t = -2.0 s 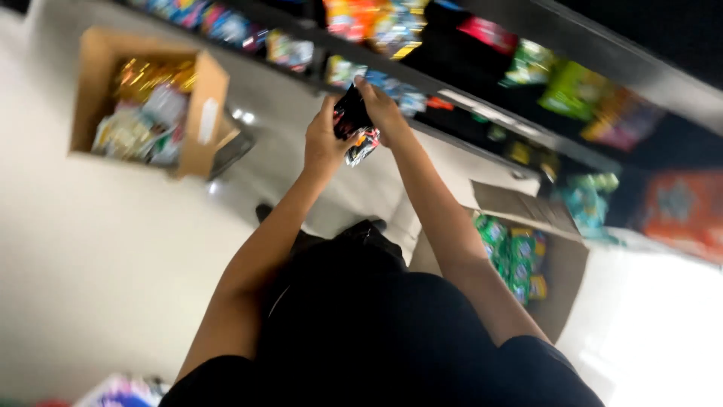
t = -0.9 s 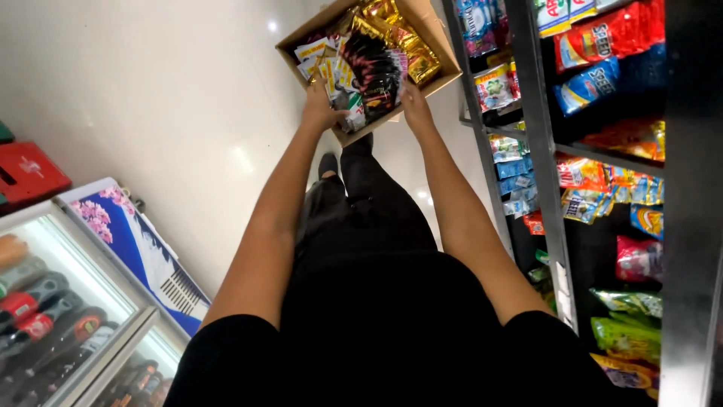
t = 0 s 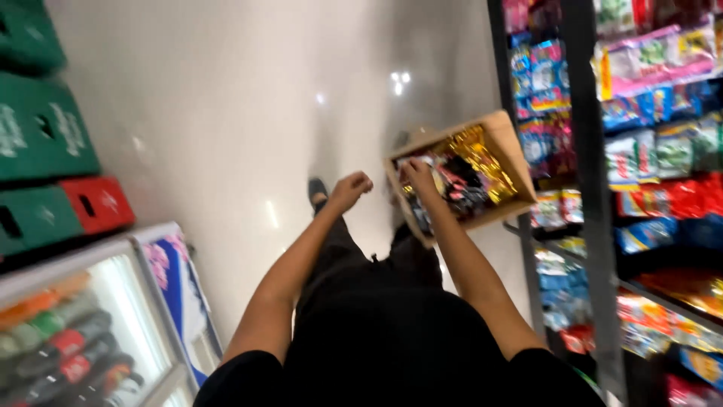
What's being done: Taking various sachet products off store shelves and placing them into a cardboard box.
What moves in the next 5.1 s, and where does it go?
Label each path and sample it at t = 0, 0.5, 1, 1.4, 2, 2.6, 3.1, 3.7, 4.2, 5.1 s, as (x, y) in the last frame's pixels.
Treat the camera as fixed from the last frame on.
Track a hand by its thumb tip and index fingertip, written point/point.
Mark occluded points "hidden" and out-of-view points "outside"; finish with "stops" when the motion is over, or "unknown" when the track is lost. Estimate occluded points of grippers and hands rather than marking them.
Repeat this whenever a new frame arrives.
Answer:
left hand: (370, 179)/(369, 181) (247, 121)/(248, 120) outside outside outside outside outside outside outside outside
right hand: (403, 160)/(399, 165) (291, 101)/(291, 105) outside outside outside outside outside outside unknown

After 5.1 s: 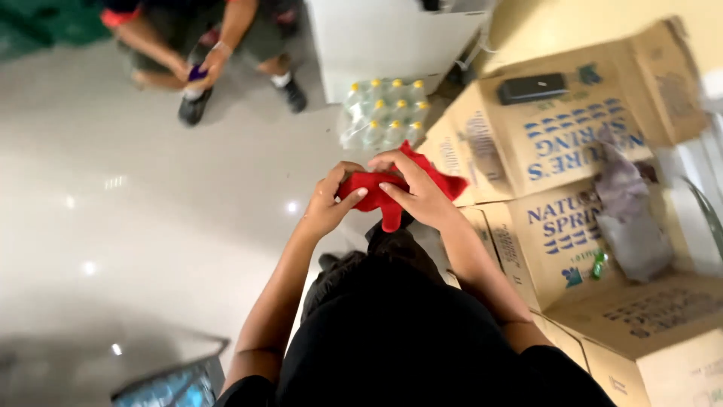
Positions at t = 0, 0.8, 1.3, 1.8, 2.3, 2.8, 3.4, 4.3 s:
red cloth: (390, 189) (123, 292) (28, 274) outside outside outside outside outside
left hand: (365, 191)/(358, 177) (70, 332)/(77, 335) outside outside outside outside outside outside
right hand: (384, 187)/(373, 164) (135, 235)/(128, 232) (20, 229)/(21, 226) outside outside outside outside outside

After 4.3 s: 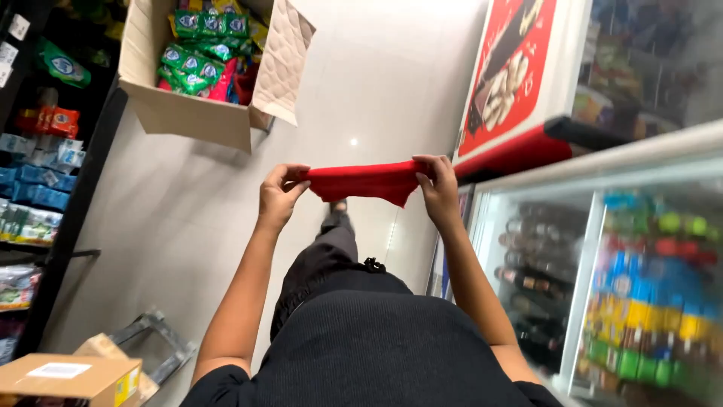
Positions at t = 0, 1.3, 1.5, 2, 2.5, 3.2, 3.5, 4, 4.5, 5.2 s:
red cloth: (361, 182) (402, 5) (420, 36) (448, 108) (428, 138) (426, 97) (415, 87) (430, 45) outside (356, 88)
left hand: (309, 182)/(305, 168) (393, 16)/(389, 22) (416, 35)/(411, 42) (442, 120)/(437, 123) (427, 161)/(418, 166) (417, 104)/(411, 112) (413, 88)/(398, 96) (432, 41)/(410, 46) (424, 15)/(406, 14) (338, 95)/(334, 105)
right hand: (418, 174)/(415, 159) outside (409, 39)/(401, 37) (438, 102)/(418, 109) (433, 126)/(424, 131) (419, 86)/(404, 86) (390, 69)/(383, 82) (420, 23)/(405, 41) outside (366, 54)/(346, 30)

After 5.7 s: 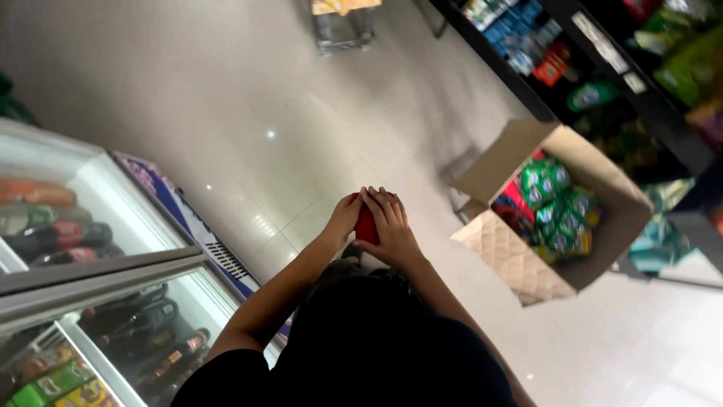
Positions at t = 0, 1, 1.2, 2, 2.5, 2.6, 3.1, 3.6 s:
red cloth: (365, 222) (481, 3) outside outside outside outside outside outside
left hand: (360, 191)/(371, 198) outside/(469, 2) outside outside outside outside outside outside
right hand: (350, 243)/(365, 192) (486, 12)/outside outside outside outside outside outside outside

